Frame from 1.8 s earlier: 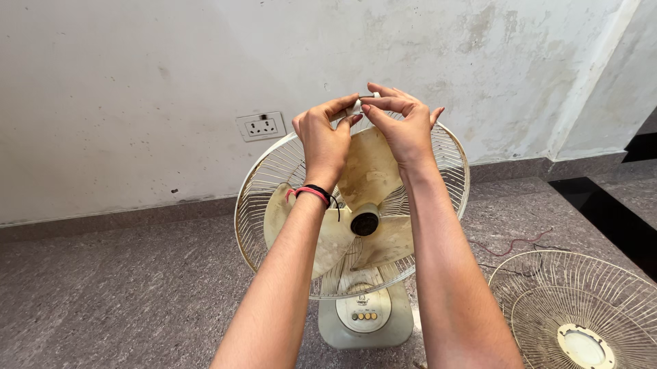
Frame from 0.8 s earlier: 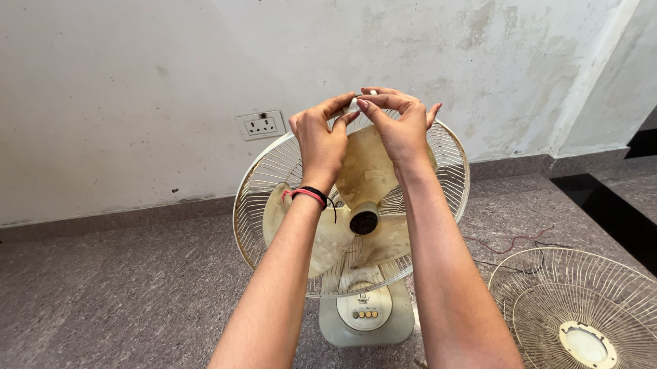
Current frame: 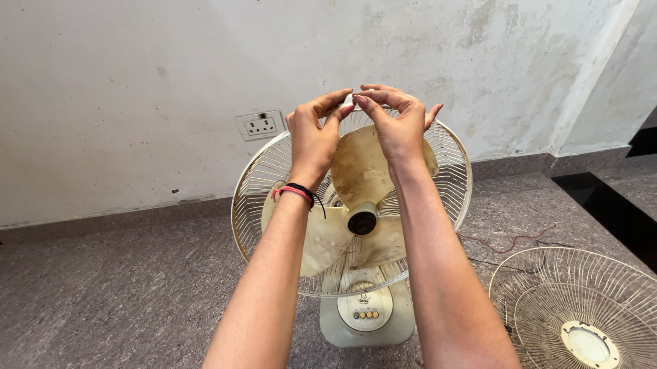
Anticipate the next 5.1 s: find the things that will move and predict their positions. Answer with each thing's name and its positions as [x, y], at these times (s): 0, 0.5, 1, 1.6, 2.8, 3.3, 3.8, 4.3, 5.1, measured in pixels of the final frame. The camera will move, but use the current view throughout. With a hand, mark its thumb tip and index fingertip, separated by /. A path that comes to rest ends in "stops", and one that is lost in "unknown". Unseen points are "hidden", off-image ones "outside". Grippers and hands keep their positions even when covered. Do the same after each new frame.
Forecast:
left hand: [347, 106]/[351, 87] [338, 105]/[348, 87] [336, 106]/[348, 89] [348, 109]/[349, 90] [352, 100]/[352, 91] [346, 95]/[348, 86] [342, 101]/[345, 94] [344, 104]/[346, 94] [346, 108]/[345, 99]

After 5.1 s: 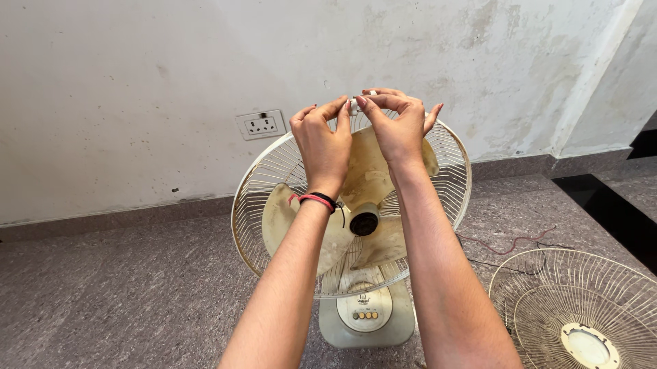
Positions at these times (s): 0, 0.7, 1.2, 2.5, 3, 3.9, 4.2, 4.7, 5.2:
left hand: [347, 108]/[347, 99] [357, 118]/[348, 96] [349, 115]/[349, 97] [349, 105]/[350, 99] [350, 121]/[350, 103] [352, 120]/[353, 103] [354, 110]/[352, 107] [346, 109]/[348, 104] [354, 111]/[350, 100]

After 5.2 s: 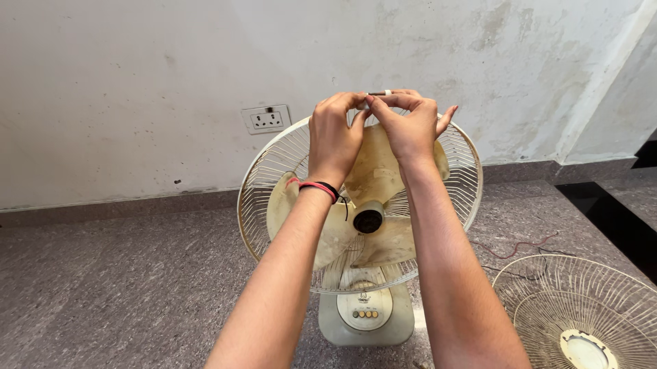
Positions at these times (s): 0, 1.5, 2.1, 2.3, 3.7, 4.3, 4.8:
left hand: [367, 108]/[364, 97] [367, 108]/[366, 96] [373, 109]/[367, 93] [373, 109]/[365, 94] [368, 113]/[376, 80] [367, 112]/[367, 81] [377, 96]/[353, 77]
right hand: [369, 98]/[368, 103] [370, 95]/[372, 107] [379, 101]/[378, 105] [380, 102]/[380, 103] [387, 101]/[402, 81] [387, 103]/[395, 87] [383, 106]/[389, 96]

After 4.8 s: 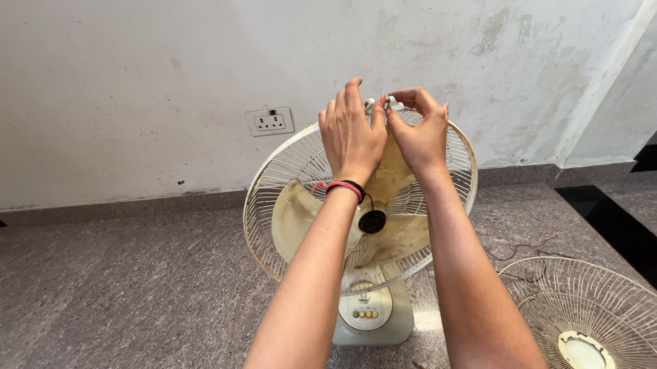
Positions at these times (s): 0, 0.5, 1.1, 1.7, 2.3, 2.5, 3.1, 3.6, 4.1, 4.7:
left hand: [381, 100]/[357, 80] [381, 95]/[352, 80] [380, 97]/[353, 81] [382, 89]/[353, 74] [379, 109]/[350, 69] [376, 111]/[351, 70] [359, 110]/[346, 69] [356, 112]/[342, 69] [354, 108]/[350, 68] [354, 104]/[360, 71]
right hand: [387, 109]/[392, 100] [385, 113]/[389, 102] [393, 123]/[397, 99] [391, 127]/[398, 93] [390, 126]/[401, 91] [392, 127]/[401, 92] [410, 117]/[409, 96] [411, 115]/[409, 95] [406, 108]/[407, 97] [406, 106]/[409, 95]

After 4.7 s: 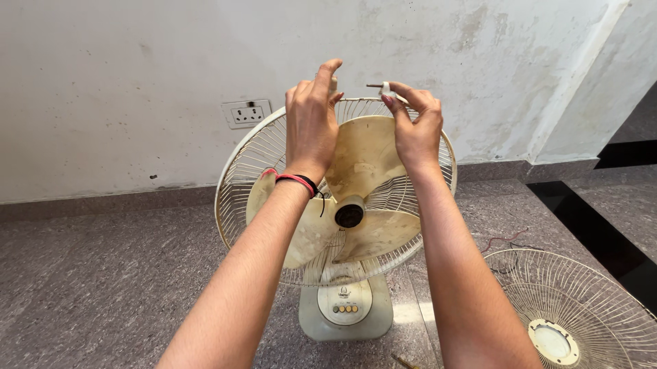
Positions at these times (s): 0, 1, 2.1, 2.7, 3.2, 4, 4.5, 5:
white plastic fan guard ring: [336, 190] [357, 218] [391, 294] [408, 362] [416, 368] outside outside outside
left hand: [334, 94]/[339, 61] [360, 143]/[356, 119] [383, 211]/[380, 191] [410, 272]/[405, 246] [427, 296]/[418, 271] [430, 315]/[423, 303] [431, 320]/[423, 313] [431, 341]/[424, 335]
right hand: [386, 98]/[389, 87] [392, 135]/[392, 120] [417, 204]/[412, 188] [432, 257]/[425, 241] [443, 296]/[439, 277] [439, 322]/[434, 299] [438, 328]/[434, 305] [441, 348]/[435, 327]

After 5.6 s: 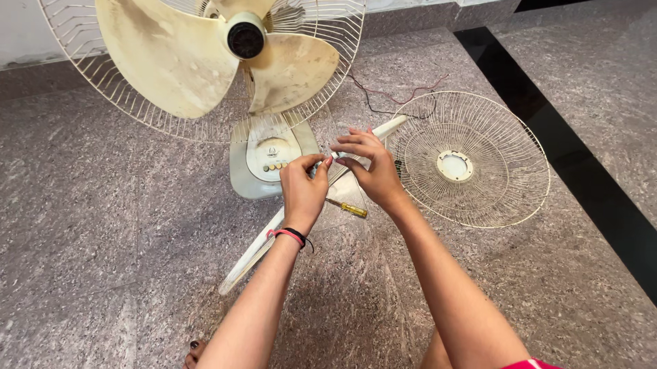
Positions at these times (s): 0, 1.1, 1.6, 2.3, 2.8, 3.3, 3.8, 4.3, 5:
white plastic fan guard ring: [316, 195] [309, 193] [309, 192] [308, 193] [314, 179] [309, 175] [313, 184] [322, 187] [326, 193]
yellow-handled screwdriver: [348, 207] [343, 203] [341, 206] [363, 175] [372, 130] [357, 132] [368, 136] [365, 121] [354, 124]
left hand: [326, 160]/[324, 159] [323, 177]/[323, 175] [325, 174]/[325, 171] [325, 168]/[325, 165] [327, 155]/[325, 153] [317, 144]/[321, 142] [327, 151]/[330, 148] [346, 154]/[347, 152] [362, 166]/[354, 125]
right hand: [339, 161]/[333, 146] [354, 215]/[355, 205] [360, 218]/[358, 215] [369, 177]/[374, 177] [398, 120]/[401, 126] [387, 137]/[381, 140] [358, 152]/[355, 137] [344, 136]/[349, 126] [350, 135]/[346, 133]

